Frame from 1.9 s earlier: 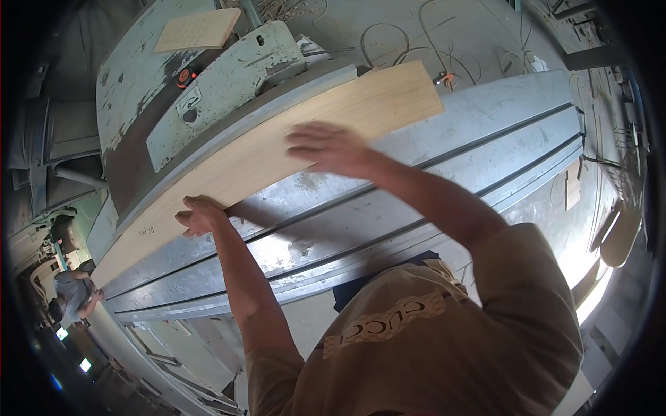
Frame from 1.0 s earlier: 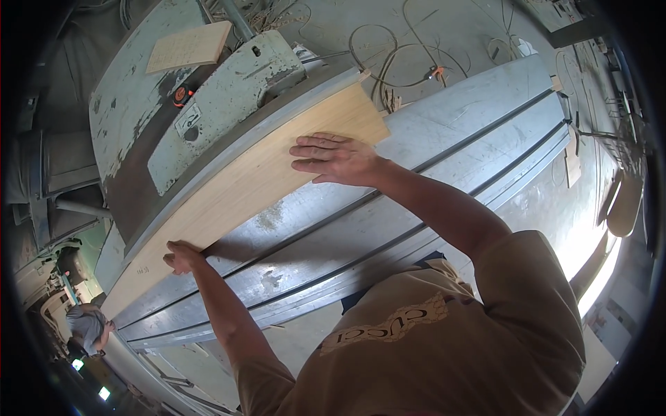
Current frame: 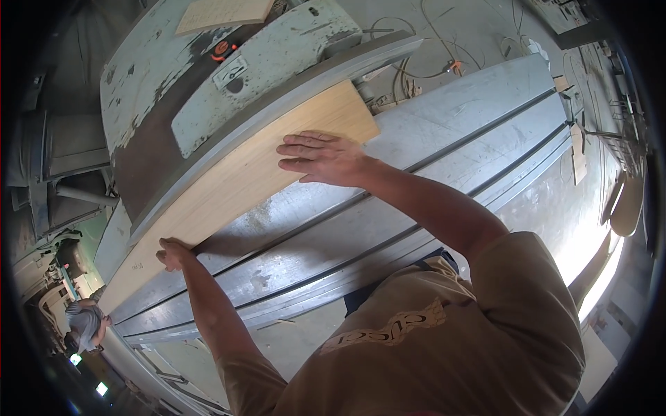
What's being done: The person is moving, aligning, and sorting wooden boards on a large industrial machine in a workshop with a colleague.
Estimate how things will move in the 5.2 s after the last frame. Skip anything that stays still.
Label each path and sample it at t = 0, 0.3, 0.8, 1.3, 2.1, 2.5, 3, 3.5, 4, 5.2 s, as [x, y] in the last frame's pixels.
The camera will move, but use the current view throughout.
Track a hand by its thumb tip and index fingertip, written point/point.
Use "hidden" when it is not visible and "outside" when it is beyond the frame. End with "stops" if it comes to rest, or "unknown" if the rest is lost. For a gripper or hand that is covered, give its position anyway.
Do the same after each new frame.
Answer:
long wooden board with a green stripe on one face: [227, 189] [228, 189] [243, 178] [237, 180] [235, 180] [236, 179] [238, 180] [241, 177] [221, 201] [214, 201]
left hand: [160, 238]/[164, 248] [161, 237]/[166, 246] [207, 201]/[199, 220] [203, 204]/[201, 220] [200, 207]/[200, 221] [201, 207]/[201, 222] [200, 207]/[201, 222] [201, 206]/[206, 219] [182, 232]/[174, 251] [231, 165]/[213, 153]
right hand: [304, 180]/[284, 163] [306, 181]/[286, 163] [301, 180]/[285, 162] [293, 172]/[283, 164] [294, 173]/[281, 165] [295, 173]/[284, 164] [295, 173]/[287, 164] [295, 174]/[287, 165] [283, 188]/[266, 179] [321, 201]/[320, 177]

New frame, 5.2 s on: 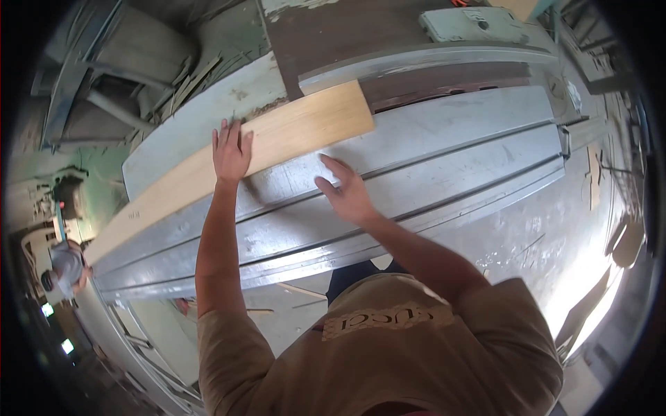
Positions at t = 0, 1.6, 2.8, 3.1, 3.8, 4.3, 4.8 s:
long wooden board with a green stripe on one face: [227, 158] [258, 212] [283, 214] stops
left hand: [251, 130]/[239, 116] [306, 232]/[281, 207] [251, 243]/[230, 248] stops
right hand: [320, 174]/[325, 156] [448, 254]/[448, 242] [524, 145]/[535, 137] stops

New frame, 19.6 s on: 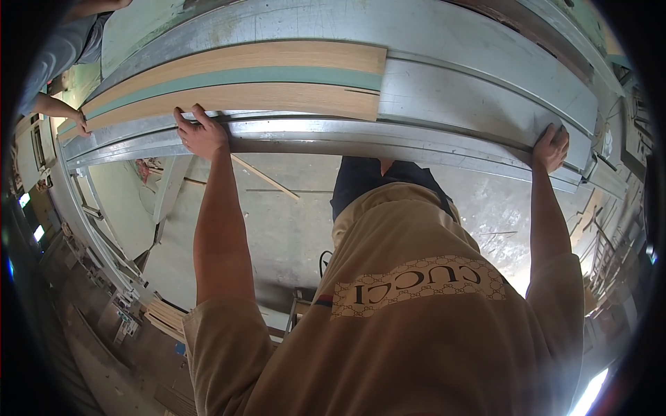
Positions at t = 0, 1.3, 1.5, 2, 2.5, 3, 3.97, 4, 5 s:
long wooden board with a green stripe on one face: [213, 78] [213, 78] [213, 78] [213, 78] [213, 78] [213, 78] [239, 74] [241, 75] [331, 96]
left hand: [196, 106]/[175, 111] [196, 107]/[174, 111] [197, 105]/[177, 109] [205, 102]/[183, 107] [200, 105]/[176, 111] [213, 116]/[189, 98] [229, 123]/[225, 94] [238, 124]/[234, 95] [404, 166]/[402, 143]
right hand: [552, 124]/[565, 127] [552, 124]/[565, 127] [552, 125]/[566, 128] [553, 125]/[565, 127] [550, 114]/[560, 116] [519, 140]/[538, 139] [411, 228]/[410, 226] [415, 226]/[414, 223] [444, 196]/[443, 188]

